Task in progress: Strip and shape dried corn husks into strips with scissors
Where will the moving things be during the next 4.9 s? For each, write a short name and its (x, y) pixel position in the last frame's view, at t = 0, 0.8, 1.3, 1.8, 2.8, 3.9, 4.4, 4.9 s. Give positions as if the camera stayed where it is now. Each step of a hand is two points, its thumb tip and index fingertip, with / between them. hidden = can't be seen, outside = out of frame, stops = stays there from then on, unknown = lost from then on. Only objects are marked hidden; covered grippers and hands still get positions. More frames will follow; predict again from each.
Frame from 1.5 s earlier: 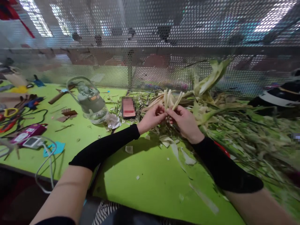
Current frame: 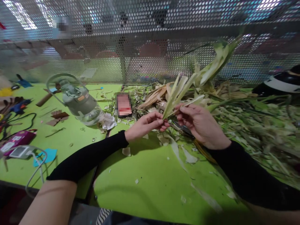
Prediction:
pale green corn husk strips: (173, 102) (172, 104) (171, 106) (168, 107) (163, 114) (166, 117) (156, 122) (163, 122)
left hand: (168, 121)/(163, 121) (169, 126)/(166, 126) (170, 127)/(165, 128) (167, 117)/(169, 130) (169, 121)/(166, 127) (168, 123)/(163, 125) (163, 118)/(158, 121) (163, 120)/(157, 120)
right hand: (174, 109)/(175, 110) (166, 113)/(169, 114) (166, 112)/(165, 115) (162, 119)/(170, 112) (162, 117)/(161, 123) (165, 117)/(161, 118) (159, 121)/(158, 118) (160, 120)/(160, 119)

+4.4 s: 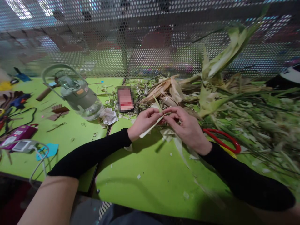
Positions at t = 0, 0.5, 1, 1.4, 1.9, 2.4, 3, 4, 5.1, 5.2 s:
pale green corn husk strips: (159, 117) (167, 117) (171, 116) (176, 112) (167, 113) (165, 116) (162, 119) (163, 122) (159, 109) (159, 110)
left hand: (167, 113)/(161, 116) (167, 115)/(161, 115) (167, 116)/(161, 117) (168, 124)/(169, 120) (170, 122)/(163, 120) (167, 118)/(159, 117) (172, 123)/(161, 119) (171, 125)/(162, 124) (168, 118)/(164, 118) (167, 118)/(164, 119)
right hand: (162, 116)/(162, 113) (164, 115)/(164, 115) (163, 112)/(168, 118) (162, 112)/(171, 120) (166, 109)/(170, 109) (166, 110)/(169, 114) (164, 112)/(171, 118) (160, 116)/(162, 119) (165, 113)/(167, 115) (165, 114)/(166, 116)

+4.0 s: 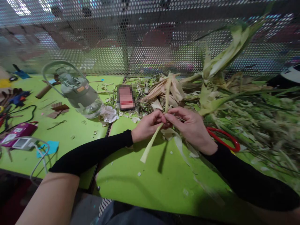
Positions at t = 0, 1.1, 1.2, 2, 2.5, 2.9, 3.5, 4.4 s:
pale green corn husk strips: (164, 120) (160, 108) (160, 108) (175, 113) (173, 114) (159, 107) (166, 108) (177, 109)
left hand: (172, 124)/(163, 123) (169, 117)/(165, 117) (168, 116)/(164, 117) (168, 117)/(166, 118) (167, 116)/(165, 117) (164, 113)/(163, 114) (169, 116)/(167, 115) (172, 119)/(170, 119)
right hand: (161, 114)/(163, 117) (166, 112)/(168, 114) (166, 113)/(167, 115) (168, 112)/(164, 118) (168, 109)/(167, 114) (165, 116)/(168, 119) (173, 109)/(176, 118) (168, 111)/(166, 116)

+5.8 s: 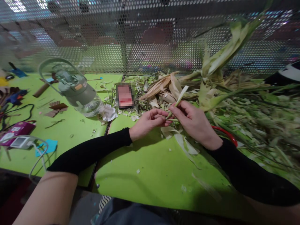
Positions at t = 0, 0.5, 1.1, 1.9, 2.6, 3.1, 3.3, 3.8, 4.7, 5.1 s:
pale green corn husk strips: (173, 108) (173, 111) (169, 108) (167, 114) (170, 110) (165, 106) (168, 110) (166, 113) (162, 113) (164, 108)
left hand: (169, 117)/(167, 115) (167, 122)/(168, 117) (162, 114)/(161, 111) (168, 119)/(167, 115) (168, 116)/(165, 116) (167, 116)/(164, 115) (167, 117)/(166, 116) (166, 113)/(161, 114) (168, 120)/(163, 120) (165, 114)/(164, 115)
right hand: (168, 106)/(170, 112) (172, 101)/(173, 109) (164, 114)/(165, 117) (168, 110)/(169, 113) (175, 104)/(174, 104) (166, 110)/(166, 118) (163, 107)/(162, 113) (165, 113)/(160, 112) (162, 117)/(156, 115) (164, 112)/(162, 111)

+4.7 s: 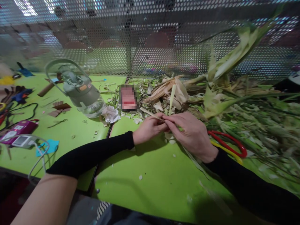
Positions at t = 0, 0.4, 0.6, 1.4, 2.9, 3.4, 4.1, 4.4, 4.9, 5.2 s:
pale green corn husk strips: (166, 117) (168, 112) (169, 111) (167, 114) (164, 118) (164, 118) (164, 119) (162, 117) (176, 116) (175, 116)
left hand: (173, 125)/(167, 124) (170, 118)/(168, 120) (173, 121)/(170, 121) (173, 121)/(171, 123) (168, 120)/(167, 121) (169, 121)/(167, 121) (168, 120)/(168, 122) (167, 120)/(165, 121) (169, 123)/(169, 118) (171, 124)/(169, 120)
right hand: (166, 121)/(160, 119) (169, 116)/(166, 115) (170, 115)/(168, 116) (170, 114)/(172, 122) (171, 118)/(175, 120) (172, 120)/(171, 124) (171, 122)/(170, 126) (170, 126)/(167, 129) (173, 121)/(172, 125) (172, 124)/(171, 127)

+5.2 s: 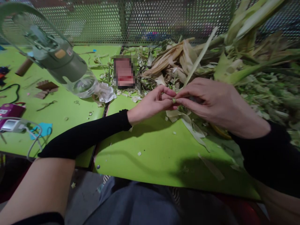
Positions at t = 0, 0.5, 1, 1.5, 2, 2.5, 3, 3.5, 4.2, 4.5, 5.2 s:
pale green corn husk strips: (182, 89) (181, 86) (181, 84) (185, 81) (188, 87) (188, 82) (188, 88) (195, 80) (175, 90) (172, 92) (173, 85)
left hand: (176, 100)/(173, 95) (174, 100)/(171, 94) (175, 100)/(173, 92) (176, 101)/(174, 93) (179, 100)/(177, 92) (176, 98)/(174, 96) (174, 103)/(171, 96) (173, 108)/(170, 99) (183, 98)/(173, 102) (188, 107)/(170, 104) (181, 91)/(174, 94)
right hand: (178, 98)/(175, 102) (177, 96)/(173, 98) (174, 95)/(170, 95) (176, 96)/(171, 98) (182, 87)/(186, 89) (182, 79)/(197, 94) (166, 105)/(172, 103) (187, 91)/(198, 88) (179, 94)/(182, 98) (178, 96)/(180, 100) (173, 92)/(181, 103)

